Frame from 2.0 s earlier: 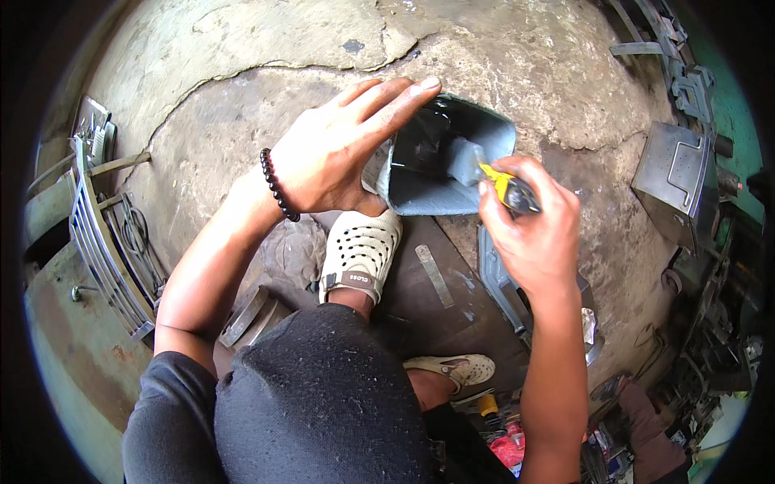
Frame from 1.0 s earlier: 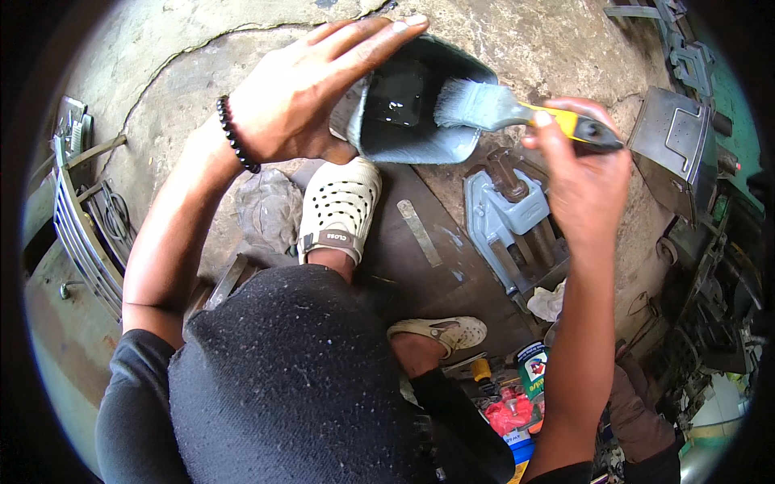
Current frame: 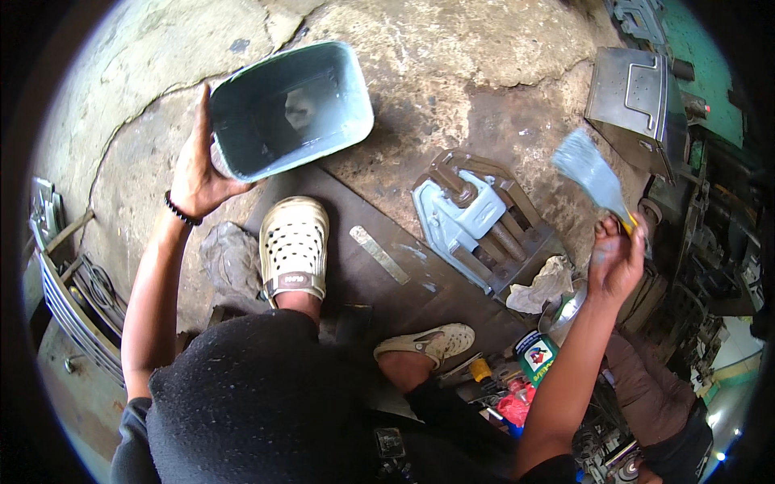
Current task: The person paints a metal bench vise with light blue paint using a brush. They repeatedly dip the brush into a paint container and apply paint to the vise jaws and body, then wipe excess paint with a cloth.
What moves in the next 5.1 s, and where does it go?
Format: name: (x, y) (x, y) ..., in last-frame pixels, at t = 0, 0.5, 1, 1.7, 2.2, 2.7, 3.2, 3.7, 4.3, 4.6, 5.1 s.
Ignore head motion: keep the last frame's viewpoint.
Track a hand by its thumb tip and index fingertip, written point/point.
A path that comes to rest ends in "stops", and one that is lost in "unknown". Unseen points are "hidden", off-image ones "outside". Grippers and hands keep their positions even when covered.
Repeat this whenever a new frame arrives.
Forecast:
paintbrush with yellow and black handle: (609, 197) (537, 160) (533, 172) (536, 168) (536, 168) (533, 163) (533, 188) (523, 214) (527, 221) (530, 227) (535, 233)
dark green plastic paint container: (291, 111) (274, 115) stops
left hand: (260, 178)/(206, 86) (176, 209)/(148, 189) (220, 213)/(210, 202) (218, 208)/(208, 203) (213, 209)/(203, 199) (213, 208)/(204, 202) (213, 207)/(203, 203) (217, 206)/(205, 191) (219, 201)/(208, 190) stops
right hand: (641, 232)/(630, 213) (561, 171)/(557, 157) (552, 174)/(546, 166) (551, 172)/(546, 163) (550, 172)/(546, 162) (545, 167)/(543, 159) (544, 211)/(549, 194) (532, 238)/(537, 220) (537, 244)/(541, 227) (540, 249)/(544, 233) (546, 257)/(550, 241)

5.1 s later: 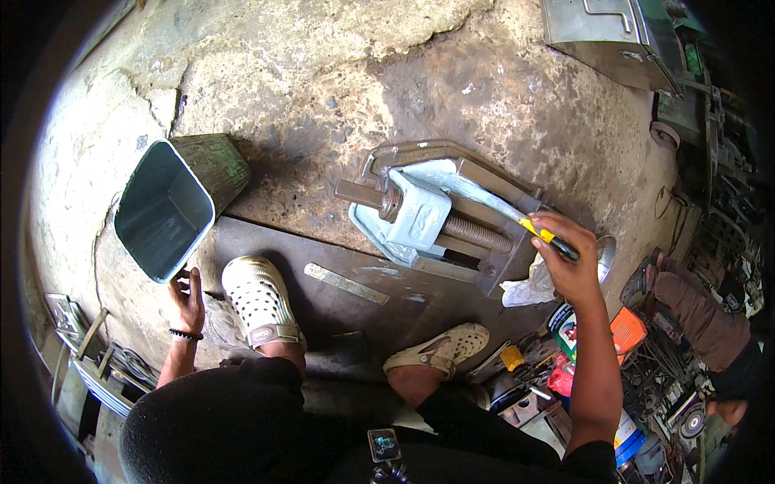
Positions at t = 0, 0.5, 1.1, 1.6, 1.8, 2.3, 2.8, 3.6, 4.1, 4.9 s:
paintbrush with yellow and black handle: (513, 214) (592, 196) (470, 191) (494, 203) (497, 206) (513, 214) (529, 230) (478, 182) (486, 199) (548, 229)
right hand: (535, 242)/(536, 220) (611, 240)/(623, 215) (491, 217)/(493, 194) (513, 228)/(512, 205) (516, 231)/(514, 208) (533, 240)/(533, 219) (546, 256)/(546, 235) (499, 215)/(503, 188) (511, 225)/(508, 203) (565, 254)/(570, 232)

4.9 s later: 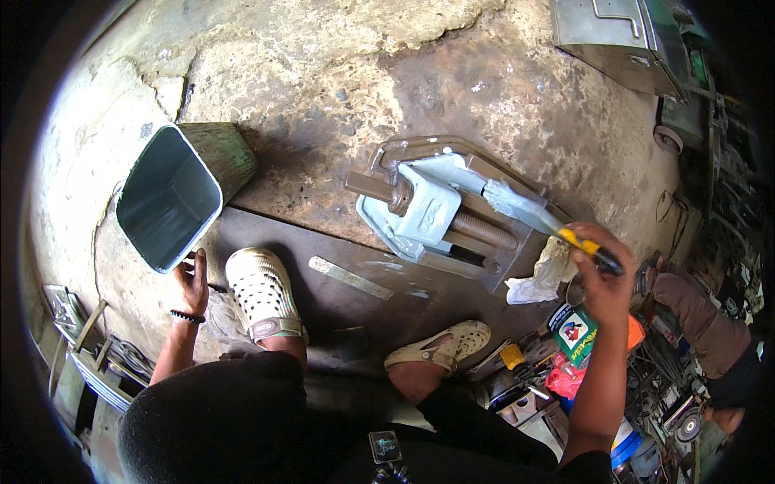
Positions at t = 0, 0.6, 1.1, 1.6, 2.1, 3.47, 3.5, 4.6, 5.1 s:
paintbrush with yellow and black handle: (555, 227) (491, 139) (482, 142) (489, 127) (562, 213) (444, 274) (445, 274) (495, 282) (407, 308)
left hand: (201, 255)/(194, 248) (195, 254)/(189, 253) (195, 257)/(188, 258) (197, 253)/(190, 257) (198, 251)/(189, 244) (194, 288)/(179, 268) stops
right hand: (571, 253)/(577, 231) (512, 140)/(504, 128) (499, 142)/(494, 129) (502, 125)/(498, 114) (595, 263)/(607, 231) (460, 298)/(460, 283) (461, 298)/(460, 283) (513, 304)/(514, 287) (425, 345)/(409, 330)

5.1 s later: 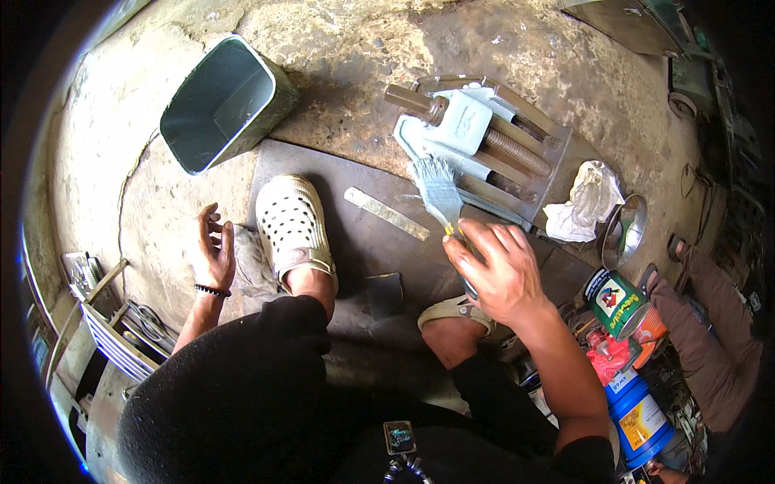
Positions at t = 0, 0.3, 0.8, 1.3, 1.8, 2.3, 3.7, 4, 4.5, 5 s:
paintbrush with yellow and black handle: (447, 220) (451, 207) (451, 209) (442, 202) (494, 190) (525, 221) (440, 215) (431, 217) (438, 214) (429, 227)
right hand: (467, 268)/(450, 242) (460, 250)/(449, 224) (455, 245)/(451, 224) (454, 241)/(451, 222) (509, 218)/(509, 199) (537, 248)/(536, 230) (435, 252)/(429, 233) (427, 252)/(421, 236) (435, 249)/(429, 229) (423, 257)/(420, 237)

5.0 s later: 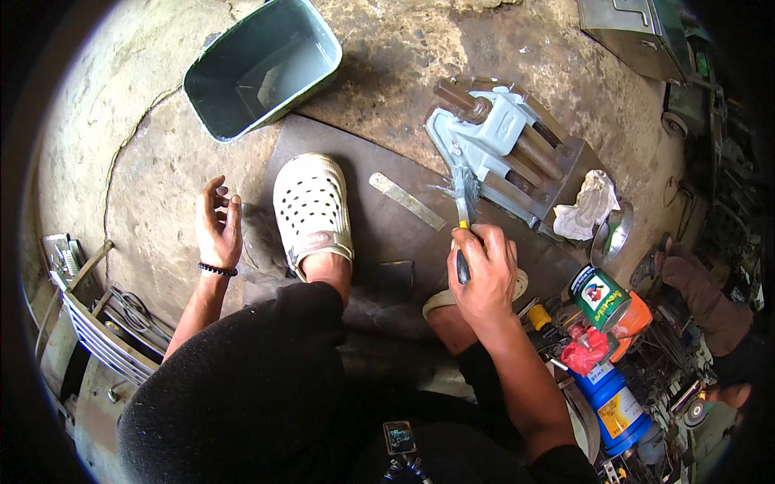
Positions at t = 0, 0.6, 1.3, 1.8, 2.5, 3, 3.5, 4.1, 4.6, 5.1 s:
paintbrush with yellow and black handle: (464, 218) (500, 245) (546, 60) (551, 57) (545, 63) (537, 57) (528, 52) (546, 43) (545, 75) (566, 91)
left hand: (235, 198)/(222, 179) (237, 198)/(225, 178) (241, 199)/(232, 180) (242, 189)/(233, 170) (237, 187)/(227, 178) stops
right hand: (455, 246)/(456, 227) (506, 274)/(514, 259) (549, 47)/(556, 49) (557, 46)/(562, 48) (547, 52)/(555, 53) (536, 44)/(544, 44) (526, 41)/(534, 38) (544, 33)/(552, 36) (570, 92)/(560, 71) (584, 97)/(576, 83)

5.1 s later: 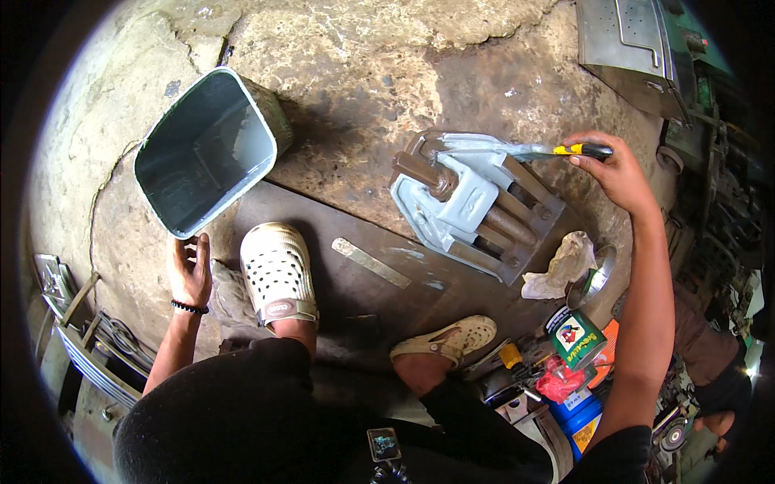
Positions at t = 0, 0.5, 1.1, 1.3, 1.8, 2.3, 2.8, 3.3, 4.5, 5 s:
paintbrush with yellow and black handle: (551, 150) (439, 128) (462, 101) (461, 102) (461, 110) (481, 94) (452, 148) (470, 134) (440, 105) (427, 101)
left hand: (202, 238)/(193, 226) (203, 238)/(192, 223) (203, 239)/(192, 230) (202, 239)/(194, 236) (206, 245)/(196, 243) (202, 245)/(195, 242) (203, 239)/(193, 236) (206, 240)/(199, 237) (200, 246)/(188, 232) (201, 240)/(190, 227)
right hand: (570, 158)/(564, 140) (462, 134)/(451, 118) (470, 90)/(467, 84) (476, 102)/(472, 93) (479, 106)/(472, 97) (496, 91)/(492, 83) (468, 163)/(462, 149) (488, 132)/(490, 124) (436, 97)/(445, 92) (415, 85)/(447, 87)

